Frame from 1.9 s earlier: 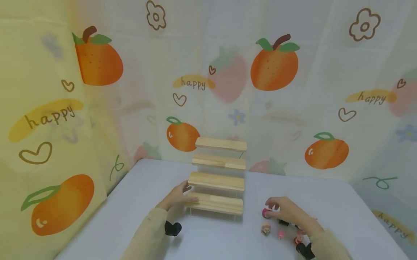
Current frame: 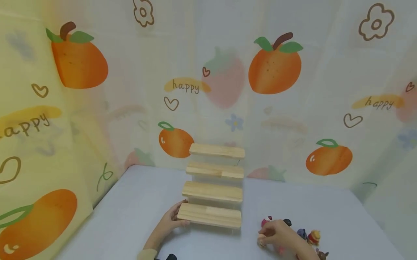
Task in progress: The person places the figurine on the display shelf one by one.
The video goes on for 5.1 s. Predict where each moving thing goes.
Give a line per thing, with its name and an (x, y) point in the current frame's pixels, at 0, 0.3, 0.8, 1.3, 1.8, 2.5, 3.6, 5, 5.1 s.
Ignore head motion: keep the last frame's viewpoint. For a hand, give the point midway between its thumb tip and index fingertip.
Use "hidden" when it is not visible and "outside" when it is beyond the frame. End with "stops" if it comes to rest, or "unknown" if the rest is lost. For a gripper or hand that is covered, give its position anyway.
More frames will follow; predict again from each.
small tan and brown animal figurine: (262, 241) (262, 226) (263, 198) (254, 172) (242, 157) (219, 148) (200, 147) stops
right hand: (255, 237) (254, 221) (259, 195) (252, 170) (239, 152) (217, 147) (197, 143) (252, 194) (255, 206)

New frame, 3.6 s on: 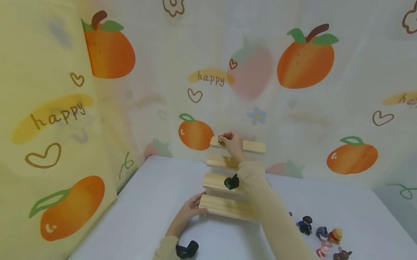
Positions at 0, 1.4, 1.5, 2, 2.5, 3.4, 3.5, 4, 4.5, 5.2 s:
tiny pink figurine: (303, 245) (303, 245) (303, 245) (303, 245) (303, 245) (302, 243) (302, 242) (298, 203) (287, 180) (272, 167)
right hand: (218, 136) (274, 190) (277, 201) (280, 217) (289, 219) (294, 242) (293, 241) (289, 200) (280, 177) (267, 164)

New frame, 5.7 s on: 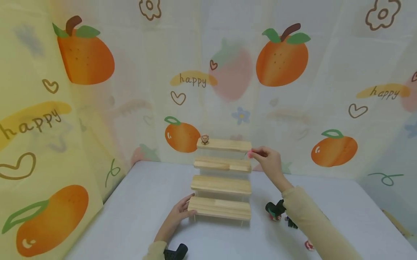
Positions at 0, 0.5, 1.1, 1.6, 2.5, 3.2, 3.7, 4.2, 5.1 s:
tiny pink figurine: (250, 154) (237, 148) (229, 138) (220, 138) (216, 142) stops
right hand: (246, 153) (233, 146) (224, 137) (216, 136) (212, 139) (215, 140) (229, 148) (270, 165) (302, 222)

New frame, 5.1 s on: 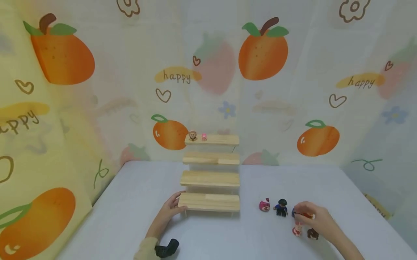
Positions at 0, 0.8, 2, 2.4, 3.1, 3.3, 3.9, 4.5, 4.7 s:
pink and red Piglet figurine: (297, 230) (296, 229) (275, 189) (263, 176) (245, 151) (242, 147) (224, 135) (219, 136) (216, 135)
right hand: (288, 210) (290, 226) (274, 183) (262, 171) (243, 146) (240, 142) (223, 130) (216, 129) (213, 129)

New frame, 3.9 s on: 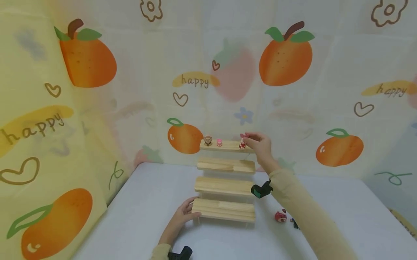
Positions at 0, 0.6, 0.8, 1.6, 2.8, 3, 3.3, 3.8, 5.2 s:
pink and red Piglet figurine: (242, 142) (236, 142) (233, 141) stops
right hand: (240, 136) (231, 135) (228, 135) (231, 138) (283, 173) (292, 176) (301, 180) (310, 193) (320, 225)

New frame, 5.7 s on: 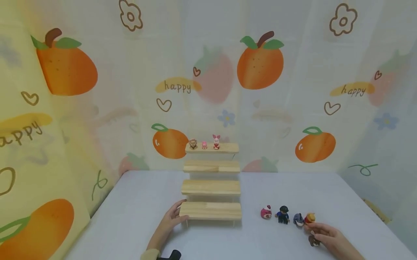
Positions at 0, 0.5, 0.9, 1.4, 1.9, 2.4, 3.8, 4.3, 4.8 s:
dark brown kangaroo figurine: (315, 239) (314, 239) (314, 237) (314, 237) (316, 232) (308, 217) (275, 182) (266, 172) (256, 162)
right hand: (303, 226) (303, 230) (303, 233) (303, 232) (303, 227) (295, 211) (270, 174) (262, 165) (252, 154)

